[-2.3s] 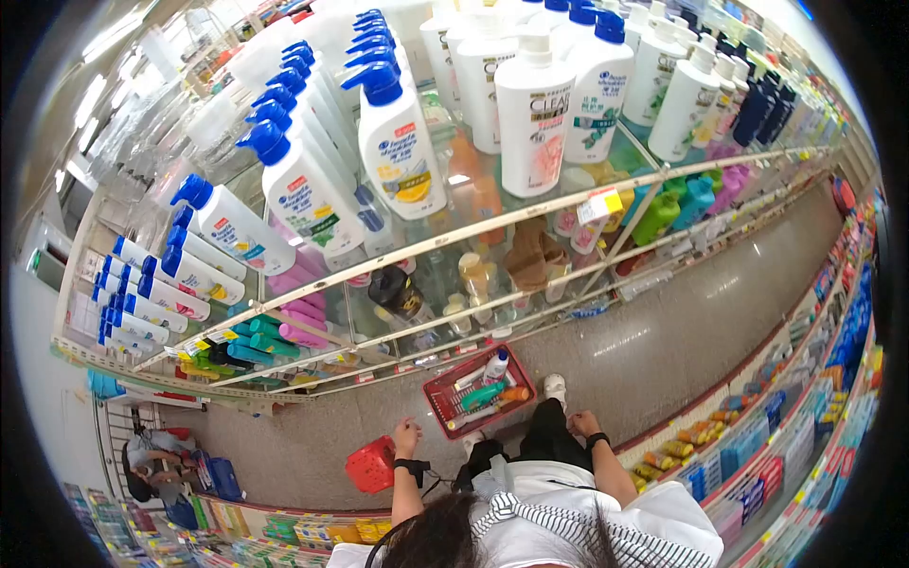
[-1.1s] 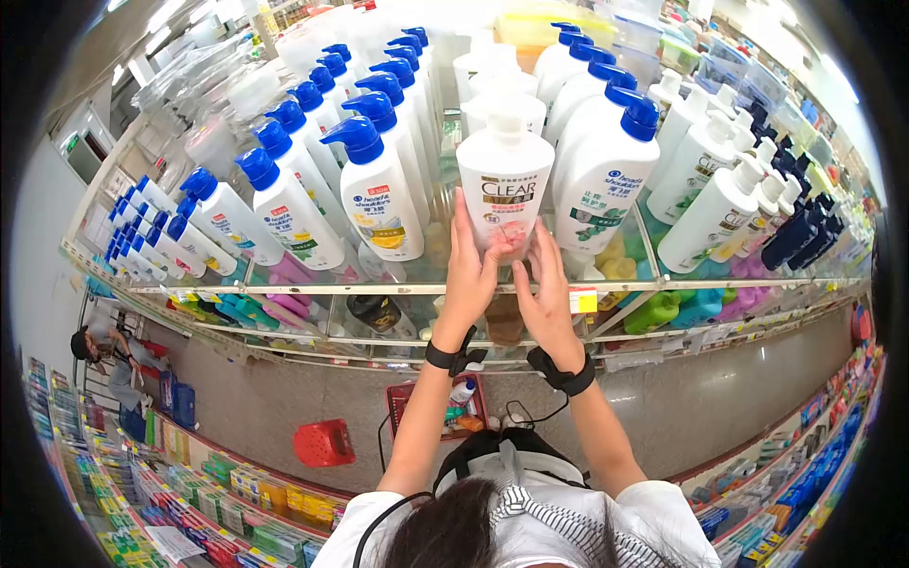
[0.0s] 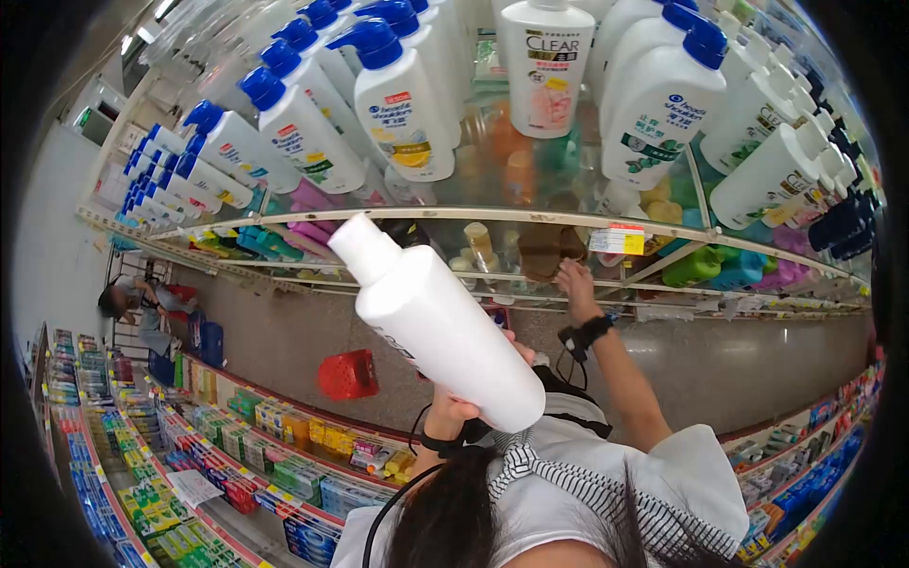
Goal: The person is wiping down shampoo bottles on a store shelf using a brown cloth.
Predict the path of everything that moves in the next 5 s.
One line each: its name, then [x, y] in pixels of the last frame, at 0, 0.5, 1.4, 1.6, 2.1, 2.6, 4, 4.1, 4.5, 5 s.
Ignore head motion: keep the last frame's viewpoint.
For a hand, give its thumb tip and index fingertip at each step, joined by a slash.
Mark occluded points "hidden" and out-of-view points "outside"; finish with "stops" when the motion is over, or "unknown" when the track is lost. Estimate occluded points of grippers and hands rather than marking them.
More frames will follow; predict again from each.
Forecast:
white CLEAR pump shampoo bottle with pink label: [446, 331] [454, 368] [540, 351] [533, 341] [517, 305] [520, 328] [560, 371] [560, 357] [577, 366] [602, 434]
brown fuzzy cloth: [548, 251] [545, 260] [617, 357] [611, 343] [573, 352] [589, 347] [631, 324] [623, 331] [619, 316] [583, 387]
left hand: [479, 414]/[503, 322] [463, 443]/[509, 353] [543, 409]/[517, 319] [543, 395]/[508, 310] [517, 354]/[461, 305] [537, 374]/[479, 319] [566, 426]/[550, 344] [560, 402]/[536, 329] [569, 403]/[561, 334] [563, 460]/[584, 412]
right hand: [567, 260]/[565, 257] [548, 257]/[554, 245] [584, 390]/[582, 352] [580, 397]/[581, 364] [532, 402]/[529, 384] [538, 382]/[547, 344] [612, 370]/[663, 292] [600, 389]/[651, 303] [614, 373]/[661, 295] [655, 383]/[634, 345]

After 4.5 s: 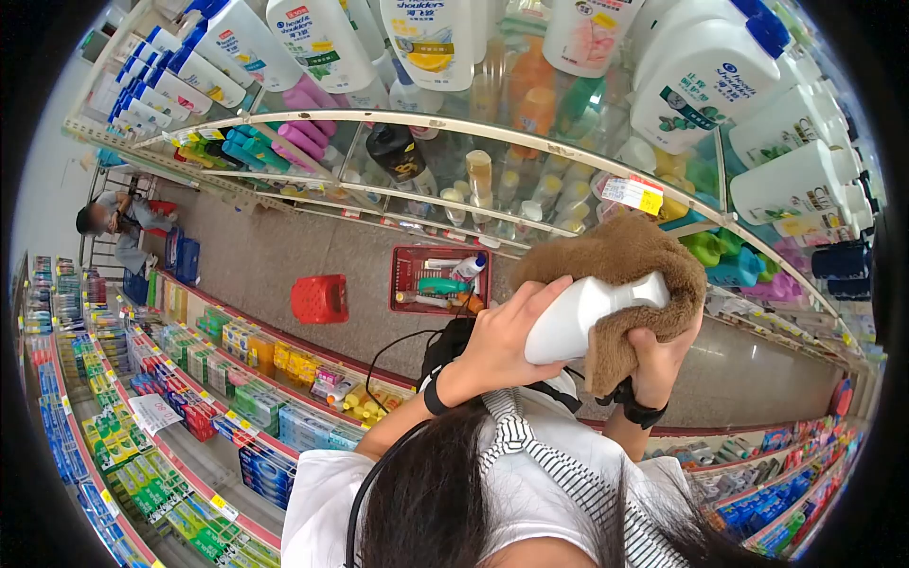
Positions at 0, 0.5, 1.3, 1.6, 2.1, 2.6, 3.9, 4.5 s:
white CLEAR pump shampoo bottle with pink label: [577, 317] [589, 399] [537, 311] [530, 273] [522, 235] [530, 268] [475, 308] [460, 272]
brown fuzzy cloth: [632, 270] [586, 340] [595, 261] [601, 259] [577, 273] [611, 272] [511, 245] [580, 321]
left hand: [558, 357]/[566, 277] [542, 420]/[572, 370] [544, 357]/[542, 279] [550, 344]/[524, 254] [538, 302]/[481, 225] [538, 346]/[518, 246] [430, 266]/[481, 245] [443, 292]/[468, 253]
right hand: [623, 331]/[677, 260] [666, 351]/[652, 303] [582, 314]/[633, 218] [598, 274]/[643, 221] [538, 323]/[560, 273] [601, 302]/[639, 224] [515, 313]/[510, 232] [670, 334]/[666, 288]

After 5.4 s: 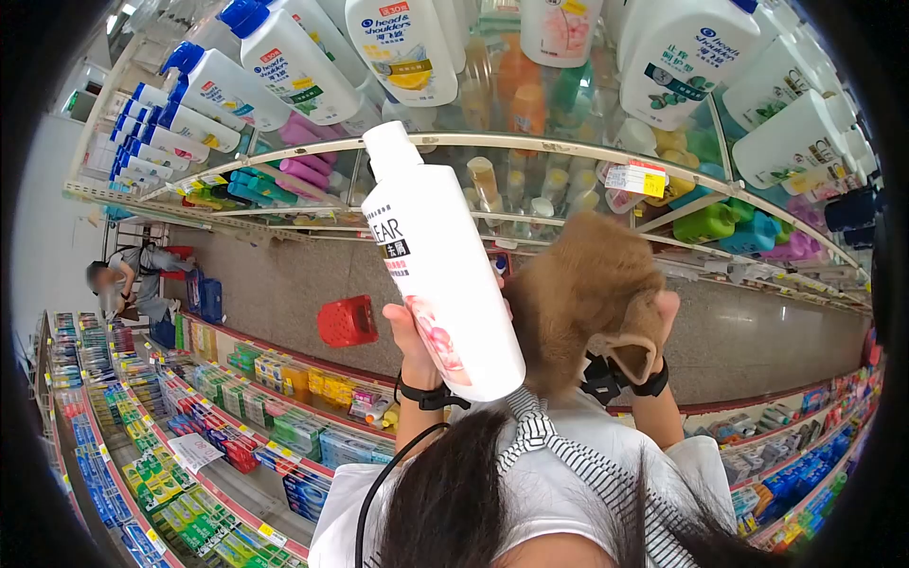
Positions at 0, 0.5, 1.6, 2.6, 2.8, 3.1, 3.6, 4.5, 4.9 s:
white CLEAR pump shampoo bottle with pink label: [443, 273] [438, 262] hidden hidden hidden hidden [418, 249] [393, 314] [401, 338]
brown fuzzy cloth: [585, 298] [534, 300] [496, 232] [502, 267] [505, 274] [515, 324] [517, 297] [515, 298] [527, 298]
left hand: [379, 305]/[465, 248] [394, 325]/[433, 253] unknown
right hand: [645, 302]/[597, 260] [517, 393]/[501, 302] [498, 390]/[480, 334] [477, 349]/[501, 202] [490, 329]/[485, 222] [497, 323]/[480, 288] [493, 341]/[513, 260] [515, 284]/[493, 276] [516, 289]/[509, 272]

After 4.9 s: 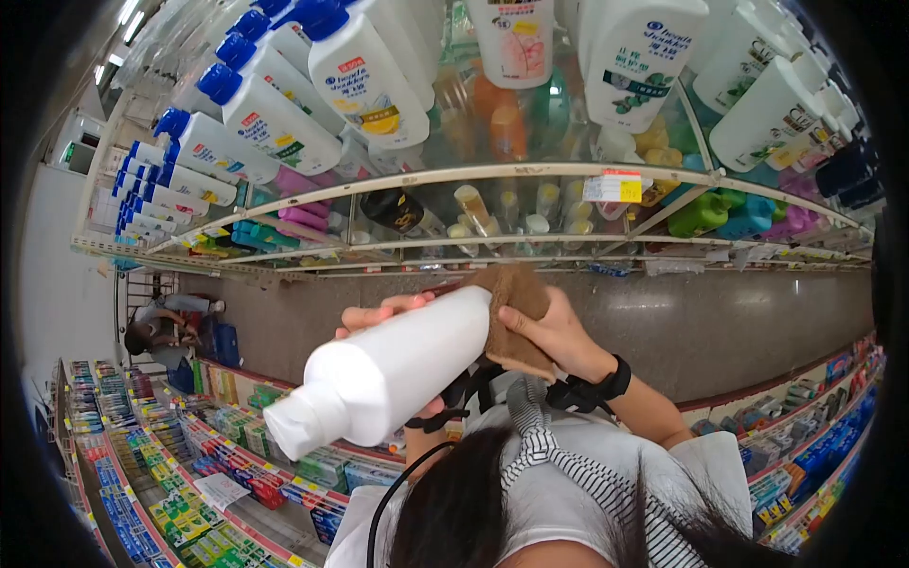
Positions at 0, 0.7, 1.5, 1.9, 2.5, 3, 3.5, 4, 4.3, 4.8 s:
white CLEAR pump shampoo bottle with pink label: [393, 366] [468, 381] [474, 354] [422, 326] [395, 317] [364, 303] [363, 346] [401, 356] [423, 331] [404, 312]
brown fuzzy cloth: [517, 315] [538, 314] [535, 295] [572, 233] [537, 304] [503, 316] [499, 324] [511, 331] [525, 319] [549, 293]
left hand: [449, 424]/[340, 329] [512, 409]/[446, 338] [509, 355]/[480, 320] [382, 371]/[421, 286] [335, 351]/[394, 270] [321, 356]/[361, 263] [362, 413]/[351, 278] [456, 390]/[388, 284] [467, 371]/[416, 269] [436, 349]/[383, 269]
right hand: [503, 309]/[498, 292] [535, 301]/[507, 306] [521, 308]/[518, 293] [573, 228]/[573, 218] [570, 380]/[527, 311] [461, 380]/[452, 321] [458, 395]/[464, 303] [498, 319]/[495, 287] [512, 315]/[505, 292] [544, 268]/[547, 253]

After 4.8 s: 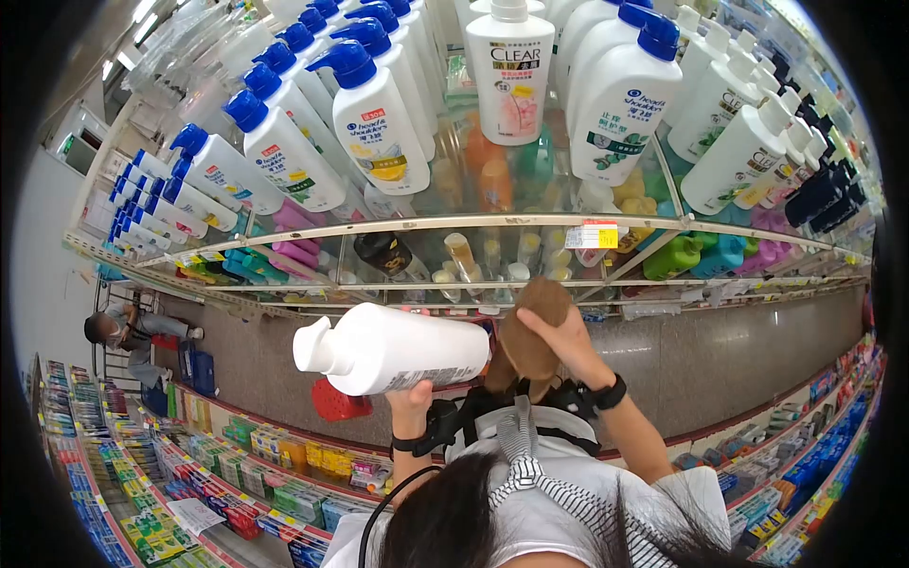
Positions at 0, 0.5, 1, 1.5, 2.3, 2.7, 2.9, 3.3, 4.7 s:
white CLEAR pump shampoo bottle with pink label: [402, 349] [423, 360] [465, 329] [551, 298] [570, 204] [504, 110] [508, 94] [506, 95] [503, 101]
brown fuzzy cloth: [531, 335] [518, 262] [516, 249] stops
left hand: [432, 382]/[382, 310] [457, 391]/[413, 336] [501, 351]/[434, 312] [545, 325]/[496, 284] [510, 270]/[500, 193] [496, 175]/[452, 125] [506, 149]/[456, 106] [503, 146]/[455, 107] [437, 93]/[473, 91]
right hand: [527, 313]/[529, 300] [522, 247]/[537, 236] [526, 387]/[520, 302] [513, 372]/[563, 266] [592, 252]/[629, 190] [525, 122]/[546, 48] [522, 155]/[556, 97] [518, 160]/[548, 109] [554, 108]/[535, 102]

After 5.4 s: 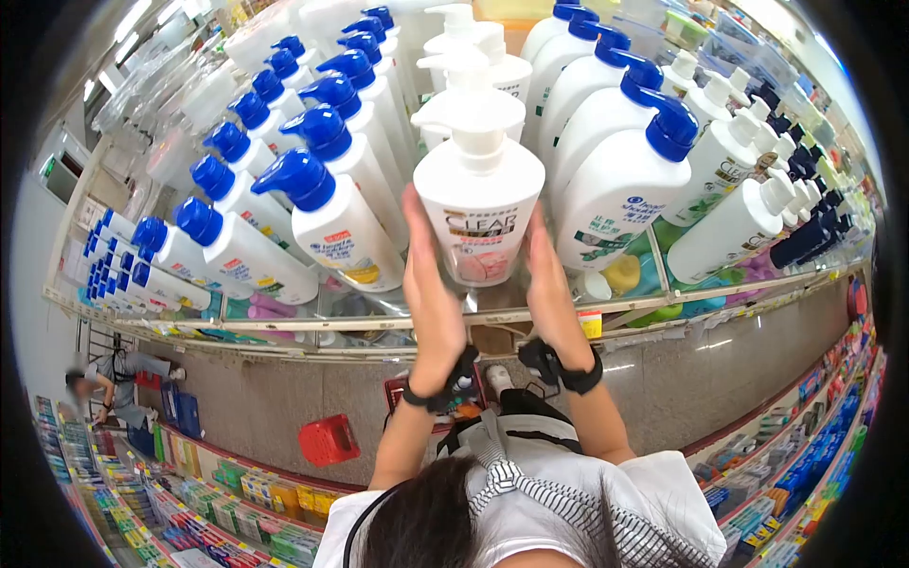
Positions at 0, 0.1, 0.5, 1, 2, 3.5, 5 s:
left hand: [420, 238]/[418, 197] [488, 326]/[460, 249] [591, 269]/[559, 211] [566, 287]/[561, 220] [420, 387]/[424, 374] [404, 471]/[406, 462] [304, 442]/[309, 439]
right hand: [548, 229]/[523, 207] [566, 275]/[551, 246] [632, 260]/[645, 226] [620, 254]/[633, 224] [611, 380]/[598, 376] [564, 413]/[552, 411] [386, 481]/[396, 471]

